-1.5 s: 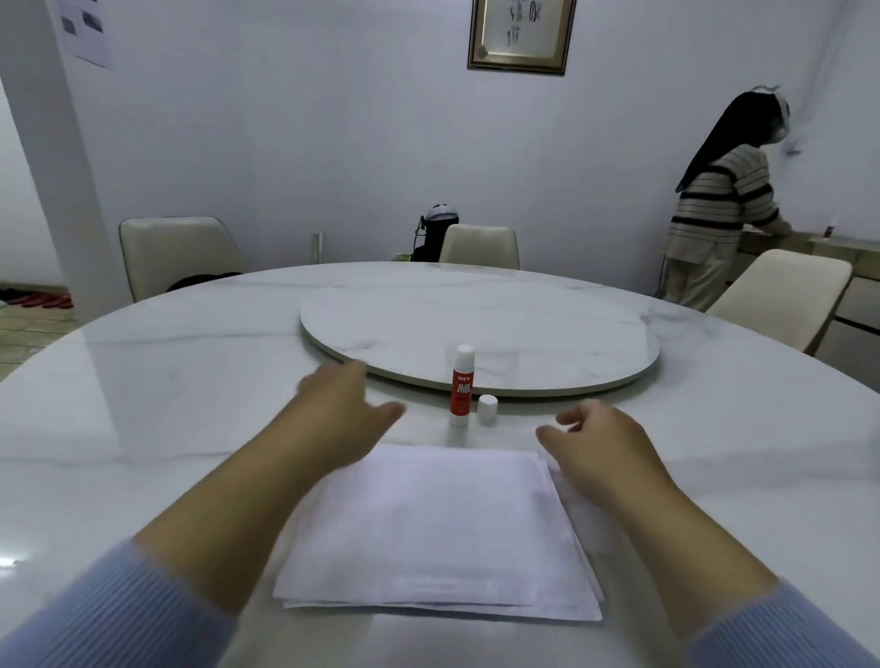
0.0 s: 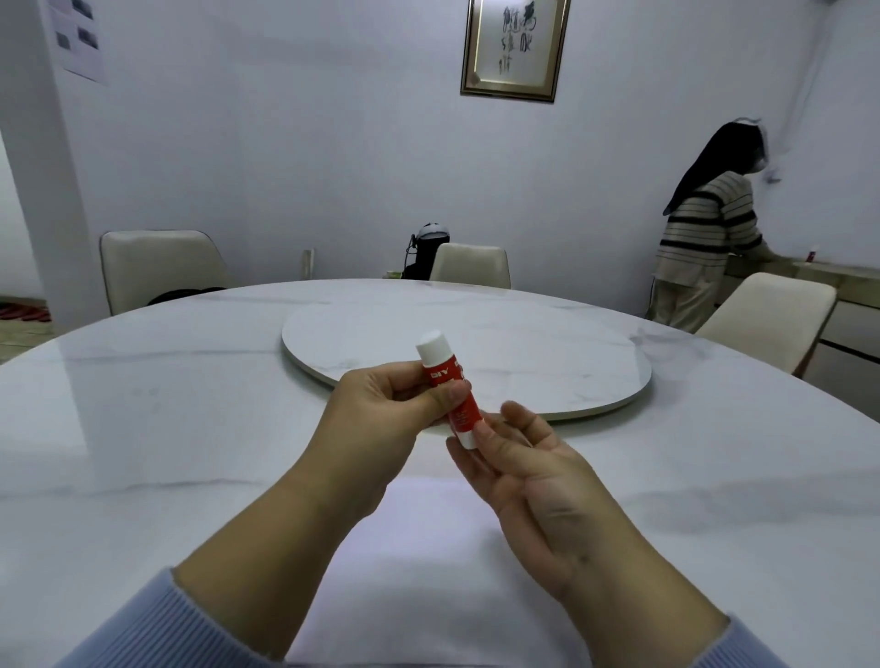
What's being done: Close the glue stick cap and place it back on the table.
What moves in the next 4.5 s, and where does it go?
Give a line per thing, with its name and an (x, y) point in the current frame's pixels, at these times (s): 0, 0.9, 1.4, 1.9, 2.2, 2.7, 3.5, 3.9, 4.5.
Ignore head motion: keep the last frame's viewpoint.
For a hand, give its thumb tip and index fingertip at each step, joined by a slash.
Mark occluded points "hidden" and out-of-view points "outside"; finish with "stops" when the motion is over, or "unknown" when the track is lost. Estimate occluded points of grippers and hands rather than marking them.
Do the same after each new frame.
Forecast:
red and white glue stick: (452, 393) (448, 387) (435, 389) (429, 404) (441, 417) (459, 432) (459, 429) (459, 428) (454, 435)
small white glue stick cap: (472, 435) (472, 435) (472, 435) (488, 384) (499, 350) (474, 377) (473, 374) (475, 377) (468, 386)
left hand: (464, 385)/(470, 370) (451, 379)/(463, 370) (443, 373)/(452, 374) (426, 383)/(461, 379) (437, 395)/(475, 404) (456, 405)/(494, 421) (457, 405)/(485, 412) stops
right hand: (479, 412)/(475, 407) (473, 430)/(469, 421) (467, 461)/(484, 409) (479, 443)/(471, 433) (497, 348)/(510, 327) (456, 384)/(462, 364) (476, 356)/(474, 339) (479, 347)/(475, 344) (477, 360)/(461, 366)

